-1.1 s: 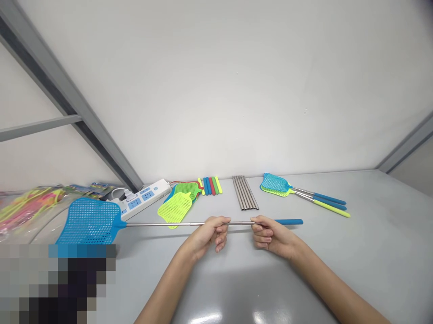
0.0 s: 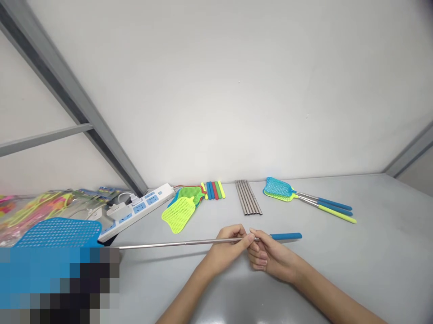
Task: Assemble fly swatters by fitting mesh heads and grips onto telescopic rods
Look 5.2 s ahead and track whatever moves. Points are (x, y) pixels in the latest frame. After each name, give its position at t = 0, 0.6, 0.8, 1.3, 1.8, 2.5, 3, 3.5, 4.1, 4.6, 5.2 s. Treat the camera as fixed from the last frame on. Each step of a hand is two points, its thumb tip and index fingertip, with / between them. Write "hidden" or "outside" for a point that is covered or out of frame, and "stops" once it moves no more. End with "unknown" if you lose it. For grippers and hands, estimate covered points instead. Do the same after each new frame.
blue telescopic fly swatter: (161, 245) (160, 245) (161, 250) (164, 259) (171, 242) (190, 217) (189, 226) (174, 234) (172, 232) (173, 232) (176, 236)
left hand: (252, 235)/(245, 246) (252, 234)/(250, 253) (254, 238)/(250, 255) (255, 245)/(248, 250) (252, 241)/(255, 238) (249, 233)/(251, 247) (252, 238)/(256, 235) (237, 244)/(238, 248) (237, 240)/(231, 245) (236, 240)/(225, 241) (232, 246)/(221, 244)
right hand: (252, 230)/(259, 251) (251, 231)/(258, 253) (252, 231)/(259, 254) (252, 231)/(262, 259) (256, 227)/(264, 256) (266, 217)/(264, 243) (257, 226)/(258, 251) (250, 234)/(264, 256) (255, 233)/(272, 255) (264, 231)/(282, 253) (273, 238)/(292, 257)

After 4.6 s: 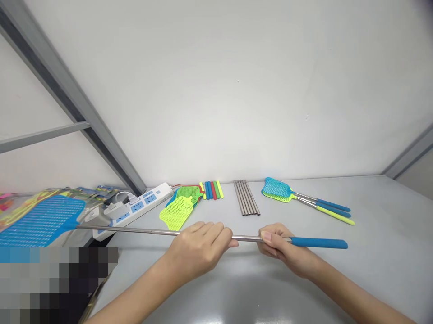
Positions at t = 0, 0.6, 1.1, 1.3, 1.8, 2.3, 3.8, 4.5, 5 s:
blue telescopic fly swatter: (168, 233) (171, 237) (168, 237) (166, 235) (174, 235) (183, 235) (172, 229) (172, 235) (176, 239)
left hand: (232, 242)/(221, 242) (228, 248)/(217, 245) (244, 244)/(226, 245) (256, 245)/(238, 241) (261, 242)/(248, 245) (261, 251)/(242, 251) (233, 237)/(219, 240) (259, 239)/(248, 240) (250, 236)/(263, 230)
right hand: (260, 233)/(278, 256) (269, 240)/(288, 259) (268, 226)/(283, 257) (263, 224)/(279, 256) (261, 226)/(282, 253) (276, 240)/(298, 262) (280, 234)/(299, 251) (280, 218)/(286, 250) (284, 213)/(291, 242)

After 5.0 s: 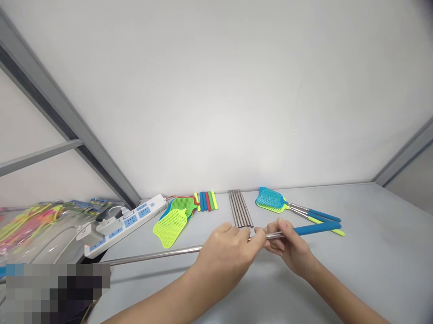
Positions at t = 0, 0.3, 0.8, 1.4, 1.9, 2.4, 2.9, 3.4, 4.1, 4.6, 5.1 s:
blue telescopic fly swatter: (173, 253) (173, 251) (173, 252) (179, 235) (179, 238) (177, 238) (178, 238) (182, 237) (182, 238) (179, 240) (177, 241)
left hand: (244, 246)/(256, 239) (240, 248)/(258, 238) (243, 251)/(259, 249) (266, 243)/(248, 247) (261, 240)/(242, 244) (257, 237)/(238, 242) (258, 238)/(239, 242) (261, 238)/(241, 241) (255, 238)/(236, 241) (248, 239)/(230, 244) (239, 241)/(222, 245)
right hand: (275, 221)/(282, 249) (270, 230)/(282, 260) (269, 236)/(276, 260) (267, 229)/(289, 251) (267, 227)/(286, 245) (270, 225)/(287, 241) (278, 224)/(295, 242) (287, 226)/(303, 244) (291, 226)/(307, 242) (294, 225)/(310, 239) (294, 226)/(310, 240)

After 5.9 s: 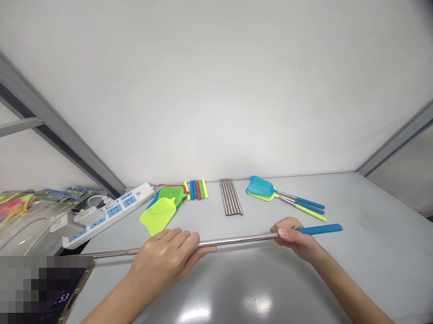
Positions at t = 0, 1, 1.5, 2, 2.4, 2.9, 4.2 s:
blue telescopic fly swatter: (143, 249) (149, 249) (154, 247) (182, 237) (199, 247) (213, 241) (274, 248)
left hand: (205, 247)/(187, 253) (208, 248)/(189, 254) (215, 245)/(196, 252) (199, 238)/(183, 246) (207, 249)/(190, 258) (201, 250)/(192, 252) (204, 249)/(211, 235)
right hand: (279, 232)/(294, 244) (289, 233)/(304, 246) (294, 227)/(308, 240) (326, 211)/(332, 230) (295, 222)/(301, 248) (280, 227)/(290, 251) (225, 238)/(218, 241)

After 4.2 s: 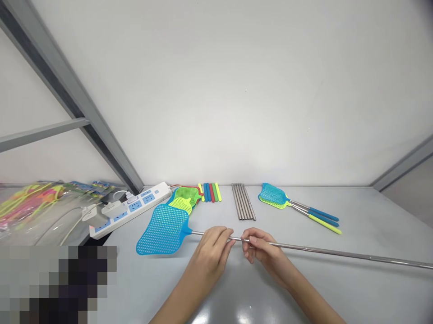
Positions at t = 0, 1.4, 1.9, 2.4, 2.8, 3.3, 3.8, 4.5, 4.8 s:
blue telescopic fly swatter: (301, 248) (292, 246) (287, 244) (296, 241) (311, 228) (301, 226) (290, 231) (294, 235) (294, 237)
left hand: (231, 245)/(237, 233) (257, 252)/(271, 265) unknown
right hand: (252, 236)/(244, 239) (245, 240)/(240, 243) (245, 246)/(241, 250) (252, 238)/(249, 241) (258, 218)/(252, 219) (267, 214)/(261, 225) (260, 221)/(262, 239) (259, 227)/(265, 249) (258, 229)/(263, 251)

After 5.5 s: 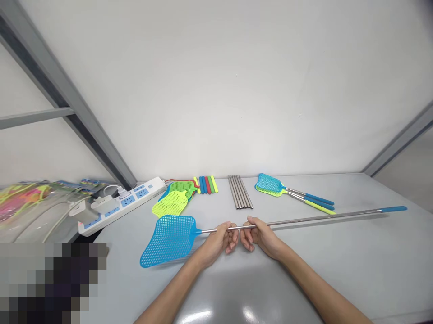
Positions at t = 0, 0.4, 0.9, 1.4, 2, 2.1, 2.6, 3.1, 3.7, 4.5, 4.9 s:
blue telescopic fly swatter: (290, 221) (286, 222) (288, 229) (286, 226) (296, 219) (300, 217) (303, 225) stops
left hand: (232, 222)/(235, 240) (235, 225)/(238, 246) (237, 228)/(235, 252) (241, 226)/(236, 250) (215, 211)/(224, 226) (209, 210)/(219, 222) (202, 211)/(211, 218) (205, 213)/(217, 211) (208, 217)/(221, 217) (212, 219)/(226, 221) (214, 219)/(227, 222)
right hand: (249, 217)/(252, 241) (247, 220)/(253, 248) (243, 223)/(254, 252) (242, 222)/(248, 253) (247, 213)/(257, 234) (249, 211)/(259, 230) (246, 212)/(254, 231) (247, 214)/(255, 238) (246, 215)/(254, 240) (245, 216)/(233, 239) (244, 217)/(229, 234)

